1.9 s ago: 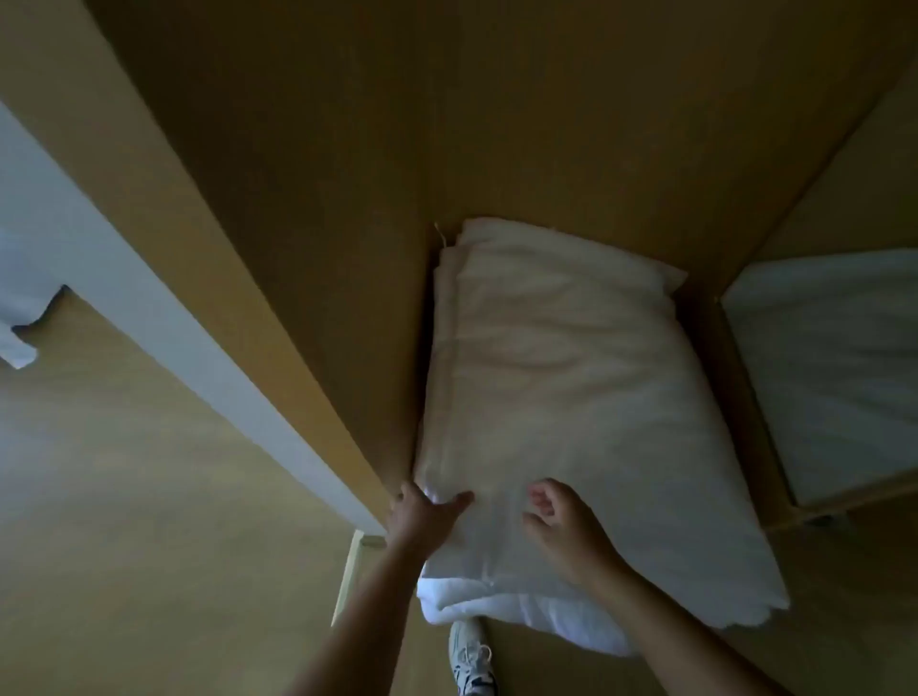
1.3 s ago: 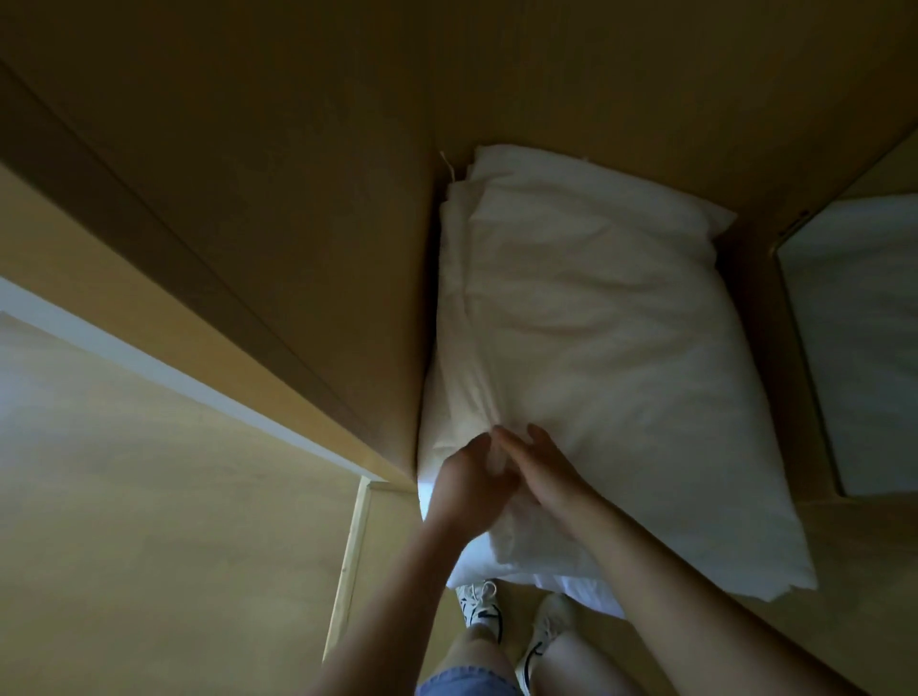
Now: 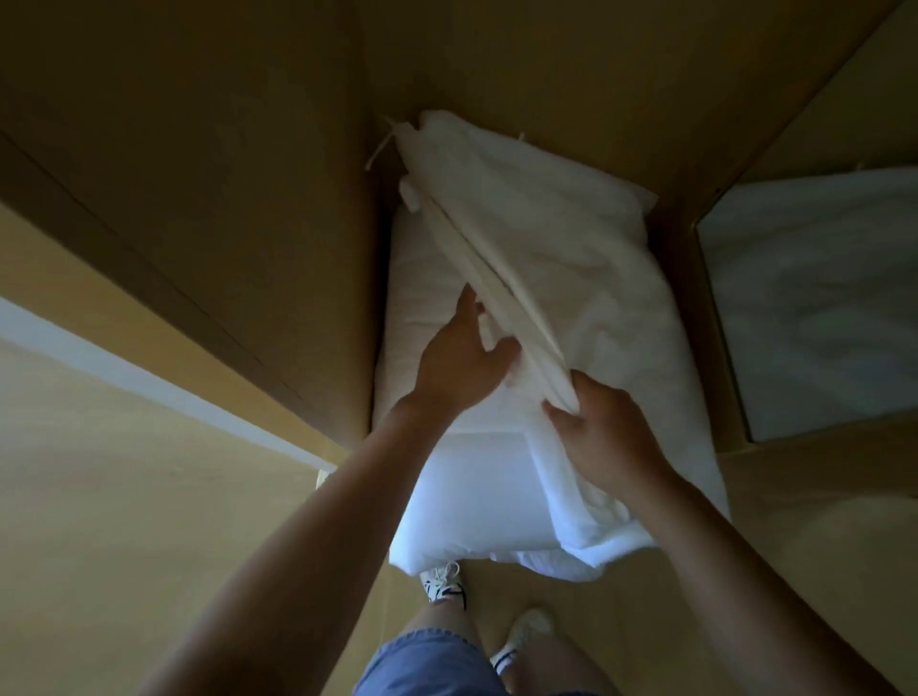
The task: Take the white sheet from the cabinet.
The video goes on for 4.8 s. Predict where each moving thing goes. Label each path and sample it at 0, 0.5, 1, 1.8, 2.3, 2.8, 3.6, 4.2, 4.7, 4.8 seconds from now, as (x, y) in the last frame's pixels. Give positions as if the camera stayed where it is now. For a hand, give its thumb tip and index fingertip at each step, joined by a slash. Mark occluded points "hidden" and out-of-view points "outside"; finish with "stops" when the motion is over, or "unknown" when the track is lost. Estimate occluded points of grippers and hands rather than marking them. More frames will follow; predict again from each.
white bed sheet: (574, 330) (852, 597) outside outside outside outside outside outside outside outside
left hand: (513, 335)/(477, 274) (679, 450)/(665, 391) outside outside outside outside outside outside outside outside
right hand: (545, 394)/(546, 382) outside outside outside outside outside outside outside outside outside

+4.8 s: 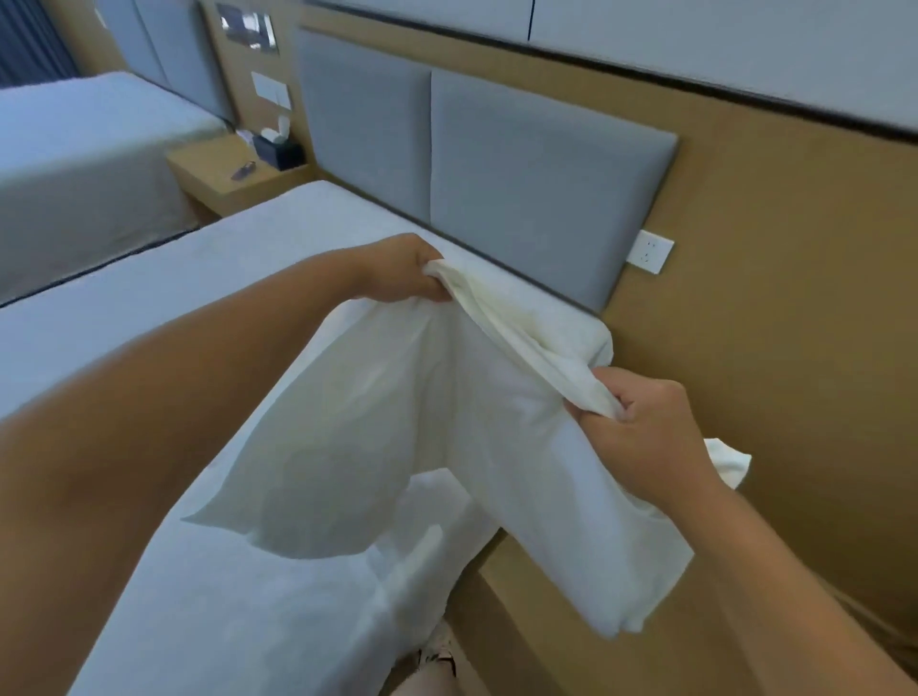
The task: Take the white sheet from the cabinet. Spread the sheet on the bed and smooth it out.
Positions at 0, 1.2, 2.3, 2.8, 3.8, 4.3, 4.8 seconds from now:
white bed sheet: (480, 409) (462, 304) (412, 307) (420, 296) (239, 448) (218, 515) (272, 443)
left hand: (451, 294)/(444, 293) (390, 310)/(367, 334) (416, 376)/(424, 378) (432, 358)/(446, 354) (54, 584)/(68, 567) (173, 583)/(164, 573) (353, 372)/(357, 374)
right hand: (567, 398)/(568, 417) (450, 321)/(445, 319) (420, 364)/(413, 351) (437, 356)/(429, 346) (155, 517)/(119, 528) (153, 524)/(166, 530) (315, 355)/(306, 351)

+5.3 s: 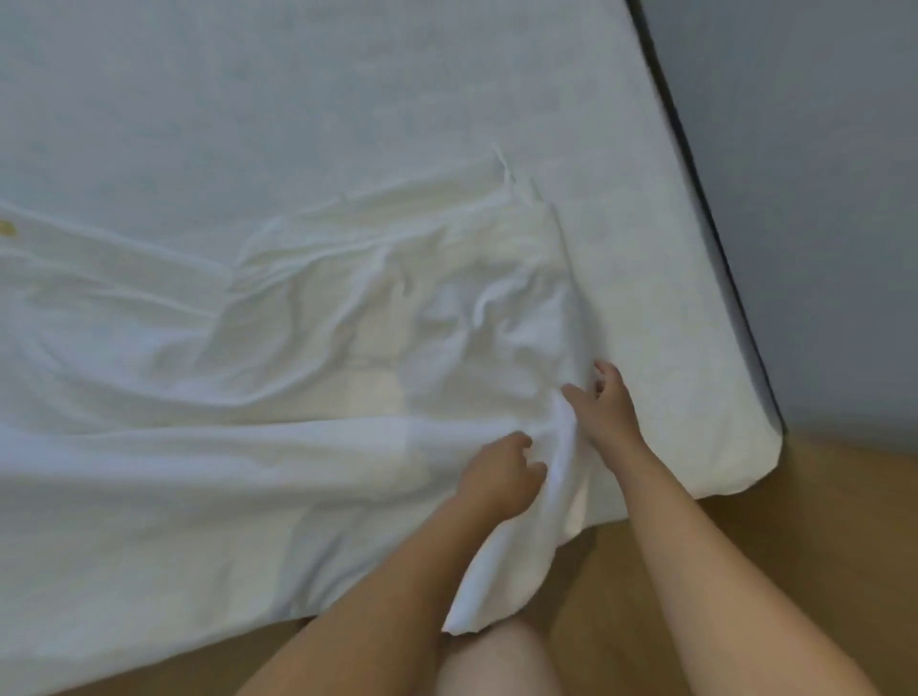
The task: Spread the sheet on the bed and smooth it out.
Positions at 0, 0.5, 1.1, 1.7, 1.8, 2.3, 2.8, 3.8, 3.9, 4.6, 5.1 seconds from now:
white bed sheet: (316, 416) (280, 398) (286, 401) (261, 384) (260, 380) (146, 463) (134, 487) outside outside (65, 424) (119, 104)
left hand: (542, 458)/(525, 434) (458, 317)/(449, 318) (435, 295)/(448, 293) (288, 364)/(282, 346) (250, 404)/(259, 372) outside outside outside outside (28, 251)/(22, 320) outside
right hand: (561, 386)/(588, 363) (533, 268)/(547, 279) (451, 323)/(464, 282) (316, 506)/(300, 501) (263, 459)/(301, 462) (6, 551)/outside outside outside outside (69, 304)/(82, 316) outside

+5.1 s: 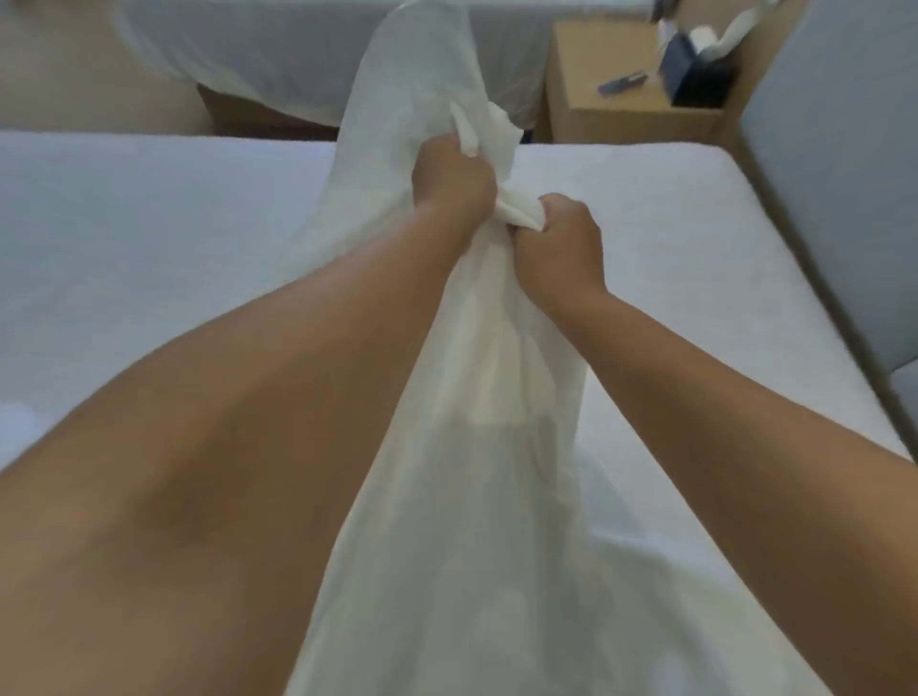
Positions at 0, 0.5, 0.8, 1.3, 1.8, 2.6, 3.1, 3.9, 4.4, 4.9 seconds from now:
white bed sheet: (473, 459) (458, 445) (513, 499) (619, 572) (599, 612) (493, 405) (506, 372) (522, 375) (522, 397) (528, 535)
left hand: (467, 167)/(473, 162) (661, 480)/(621, 429) (736, 611)/(692, 531) outside outside (529, 338)/(513, 300) (538, 272)/(504, 240) (592, 306)/(554, 274) (621, 403)/(619, 400) outside/(765, 640)
right hand: (520, 217)/(515, 225) (640, 573)/(683, 542) (796, 589)/(802, 601) outside outside (556, 409)/(585, 380) stops

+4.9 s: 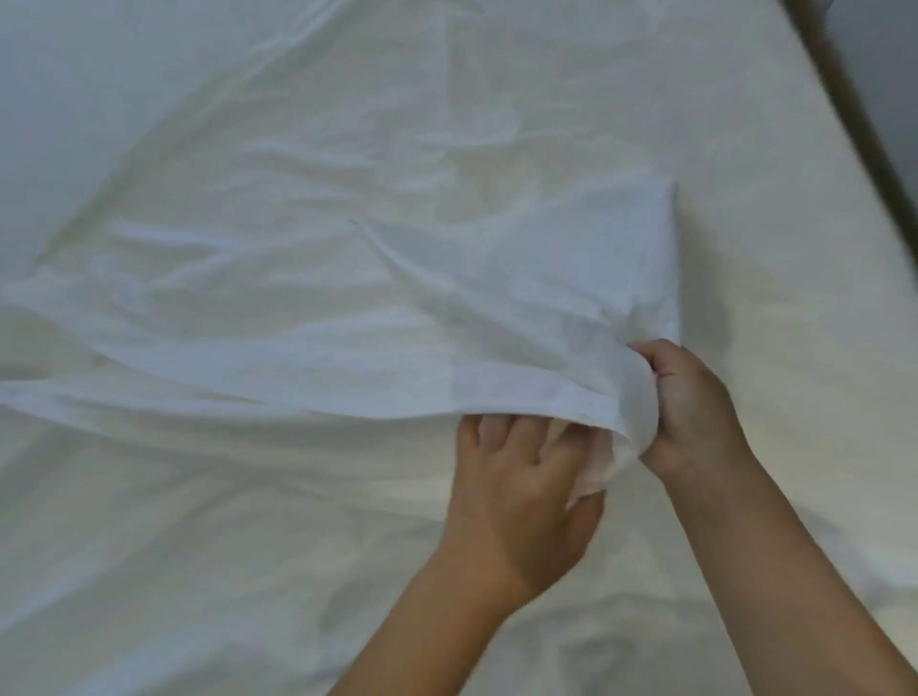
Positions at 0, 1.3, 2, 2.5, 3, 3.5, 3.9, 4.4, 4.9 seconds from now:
white bed sheet: (373, 373) (473, 545) (466, 339) (412, 272) (327, 300) (311, 302) outside (394, 33) (393, 60)
left hand: (582, 459)/(580, 396) outside (461, 303)/(384, 248) (419, 222)/(416, 211) (363, 284)/(295, 213) (269, 204)/(289, 212) outside outside (447, 95)/(439, 50)
right hand: (606, 354)/(590, 340) outside (552, 275)/(596, 225) (489, 204)/(559, 158) (367, 286)/(428, 170) (356, 166)/(360, 163) outside outside outside

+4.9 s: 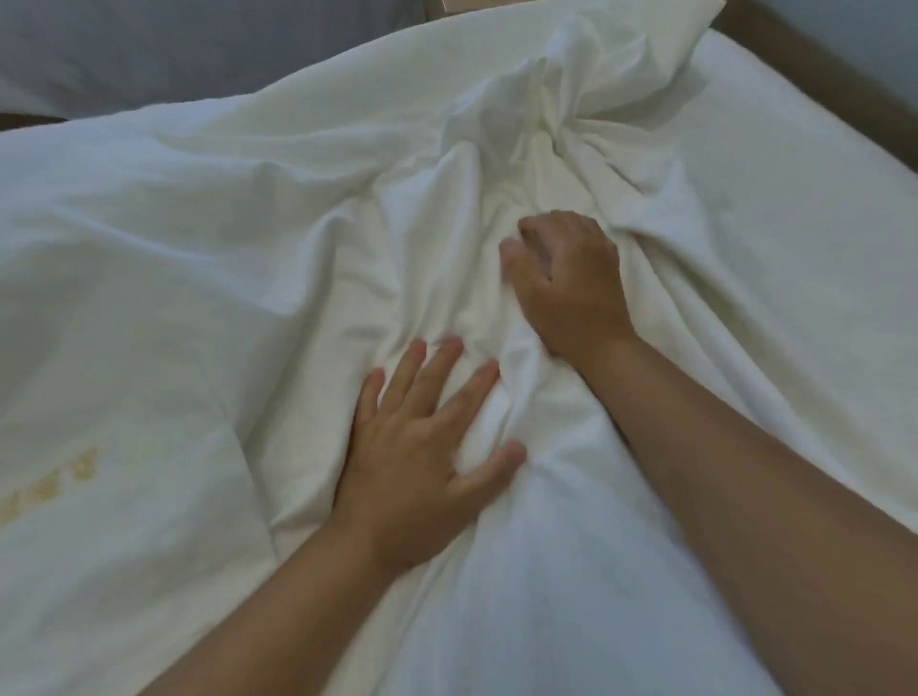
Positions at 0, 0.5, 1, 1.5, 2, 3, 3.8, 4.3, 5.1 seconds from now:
white bed sheet: (416, 359) outside hidden hidden hidden hidden hidden hidden hidden
left hand: (517, 445)/(506, 353) outside unknown
right hand: (504, 237)/(517, 236) outside/(652, 679) unknown

